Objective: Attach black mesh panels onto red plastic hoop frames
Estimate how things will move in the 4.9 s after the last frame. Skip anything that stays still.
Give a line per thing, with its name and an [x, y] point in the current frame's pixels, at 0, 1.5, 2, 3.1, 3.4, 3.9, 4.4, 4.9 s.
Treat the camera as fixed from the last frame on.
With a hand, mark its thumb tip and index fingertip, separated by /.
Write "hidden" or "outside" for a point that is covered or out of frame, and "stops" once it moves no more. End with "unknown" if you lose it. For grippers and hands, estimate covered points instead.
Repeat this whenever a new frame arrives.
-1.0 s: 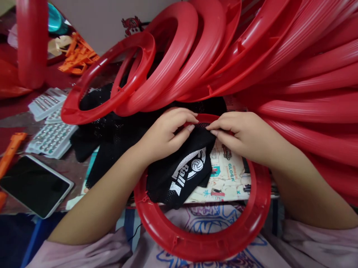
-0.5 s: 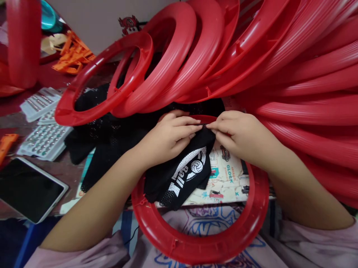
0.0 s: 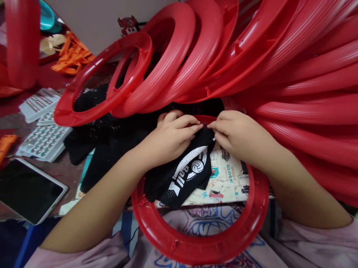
black mesh panel with Throw Ball logo: [180, 168] [182, 177] [182, 177] [186, 178] [187, 178] [188, 177] stops
left hand: [191, 134]/[203, 129] [176, 126]/[174, 121] [182, 124]/[183, 128] [188, 125]/[185, 130] [189, 124]/[185, 129] [188, 124]/[186, 129] [192, 135]/[201, 128] [190, 134]/[203, 127]
right hand: [214, 131]/[209, 131] [206, 148]/[212, 147] [213, 148]/[205, 150] [208, 139]/[193, 135] [207, 135]/[194, 129] [208, 135]/[196, 129] [215, 132]/[207, 130] [213, 129]/[210, 128]

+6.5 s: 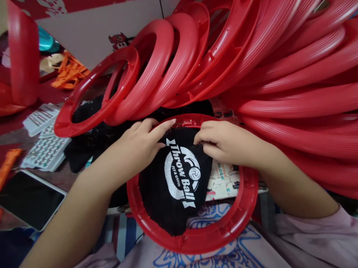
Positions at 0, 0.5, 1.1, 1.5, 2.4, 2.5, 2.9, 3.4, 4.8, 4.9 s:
red plastic hoop frame: [192, 183] [193, 184] [196, 186] [196, 187] [195, 185] [195, 185] [193, 187] [187, 191] [191, 189] [191, 190]
black mesh panel with Throw Ball logo: [176, 177] [179, 178] [181, 178] [182, 179] [181, 178] [181, 179] [179, 182] [175, 187] [179, 183] [179, 184]
left hand: [165, 142]/[174, 119] [182, 130]/[184, 127] [183, 124]/[182, 128] [182, 124]/[181, 128] [181, 129]/[185, 125] [182, 130]/[185, 128] [182, 131]/[183, 126] [177, 135]/[175, 136] [178, 129]/[177, 132] [179, 129]/[177, 132]
right hand: [203, 143]/[194, 146] [209, 138]/[199, 142] [203, 134]/[191, 129] [203, 134]/[188, 125] [202, 136]/[191, 125] [204, 136]/[190, 125] [198, 144]/[191, 138] [195, 144]/[180, 147] [202, 141]/[192, 134] [204, 142]/[194, 136]

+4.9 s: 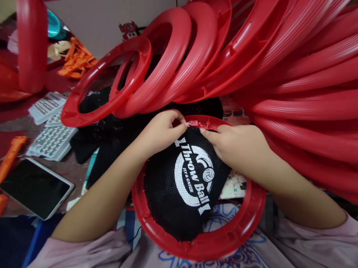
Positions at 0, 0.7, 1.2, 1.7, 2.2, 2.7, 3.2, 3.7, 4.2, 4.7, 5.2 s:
red plastic hoop frame: [198, 188] [197, 186] [198, 186] [199, 188] [198, 187] [202, 183] [204, 189] stops
black mesh panel with Throw Ball logo: [186, 181] [185, 181] [185, 181] [185, 180] [185, 181] [190, 178] [192, 184] [193, 183] stops
left hand: [188, 125]/[185, 128] [191, 130]/[203, 131] [191, 130]/[203, 128] [191, 129]/[201, 128] [187, 131]/[198, 124] [180, 131]/[186, 115] [193, 128]/[192, 130] [192, 124]/[188, 129] [192, 126]/[193, 125] [192, 134]/[206, 132] [189, 132]/[206, 128]
right hand: [214, 140]/[203, 133] [217, 132]/[204, 132] [215, 131]/[206, 127] [213, 132]/[205, 128] [215, 140]/[207, 141] [217, 132]/[203, 130] [211, 132]/[200, 130] [210, 132]/[199, 128] [213, 134]/[202, 131] [219, 129]/[211, 128] [218, 129]/[210, 126]

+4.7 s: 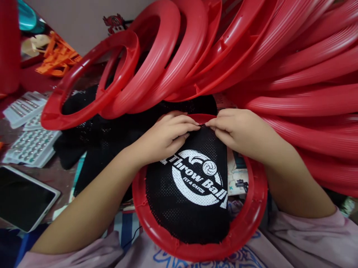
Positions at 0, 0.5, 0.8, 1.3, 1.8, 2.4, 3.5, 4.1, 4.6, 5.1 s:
black mesh panel with Throw Ball logo: [189, 182] [189, 182] [190, 182] [193, 180] [192, 186] [192, 183] [193, 184] [195, 182] stops
left hand: [186, 134]/[200, 131] [182, 132]/[200, 127] [185, 133]/[201, 127] [178, 130]/[189, 124] [189, 131]/[192, 130] [190, 121]/[187, 126] [192, 135]/[206, 132] [190, 136]/[207, 128] [188, 136]/[204, 124] [185, 131]/[196, 120]
right hand: [213, 128]/[205, 127] [212, 128]/[204, 125] [210, 127]/[206, 128] [214, 144]/[211, 147] [211, 138]/[198, 138] [206, 131]/[197, 126] [219, 126]/[207, 122] [218, 124]/[210, 126] [217, 126]/[212, 130] [215, 142]/[210, 142]

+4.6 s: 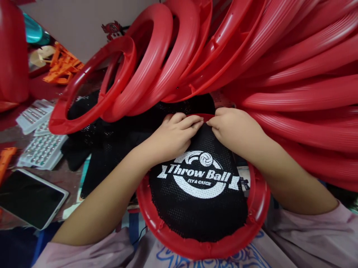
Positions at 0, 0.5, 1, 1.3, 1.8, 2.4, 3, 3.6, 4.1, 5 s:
red plastic hoop frame: [202, 186] [200, 186] [189, 187] [191, 183] [191, 184] [192, 185] [191, 185] [201, 186] [198, 187] [199, 190]
black mesh panel with Throw Ball logo: [197, 179] [196, 181] [187, 183] [189, 179] [189, 180] [190, 180] [190, 181] [202, 181] [198, 183] [198, 184]
left hand: [187, 136]/[202, 124] [184, 131]/[194, 120] [169, 130]/[177, 118] [190, 130]/[195, 127] [192, 121]/[188, 127] [192, 119]/[190, 123] [194, 135]/[204, 120] [189, 138]/[197, 118] [192, 130]/[192, 132] [188, 124]/[189, 129]
right hand: [215, 124]/[211, 129] [213, 140]/[208, 141] [209, 142]/[200, 143] [210, 138]/[196, 139] [209, 131]/[200, 130] [207, 130]/[206, 132] [221, 127]/[211, 122] [214, 123]/[202, 127] [206, 129]/[195, 133] [203, 128]/[198, 132]

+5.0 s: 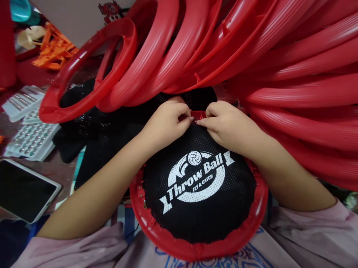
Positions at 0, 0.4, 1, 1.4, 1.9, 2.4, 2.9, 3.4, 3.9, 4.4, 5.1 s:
red plastic hoop frame: [199, 185] [199, 185] [198, 185] [190, 188] [200, 181] [203, 182] [203, 181] [203, 182] [203, 183] [202, 180] [201, 180]
black mesh panel with Throw Ball logo: [198, 179] [199, 179] [198, 179] [191, 182] [201, 178] [202, 179] [203, 176] stops
left hand: [190, 118]/[190, 123] [193, 120]/[195, 119] [193, 121]/[196, 119] [187, 124]/[188, 108] [169, 132]/[164, 123] [193, 124]/[190, 122] [186, 117]/[184, 120] [184, 115]/[182, 119] [184, 115]/[183, 119] [191, 125]/[202, 123] [190, 124]/[199, 118]
right hand: [206, 122]/[199, 127] [216, 118]/[208, 106] [217, 119]/[210, 111] [218, 122]/[219, 126] [210, 132]/[212, 139] [212, 125]/[210, 126] [209, 123]/[198, 124] [207, 120]/[198, 121] [210, 117]/[199, 113] [215, 110]/[202, 108] [214, 111]/[203, 109]

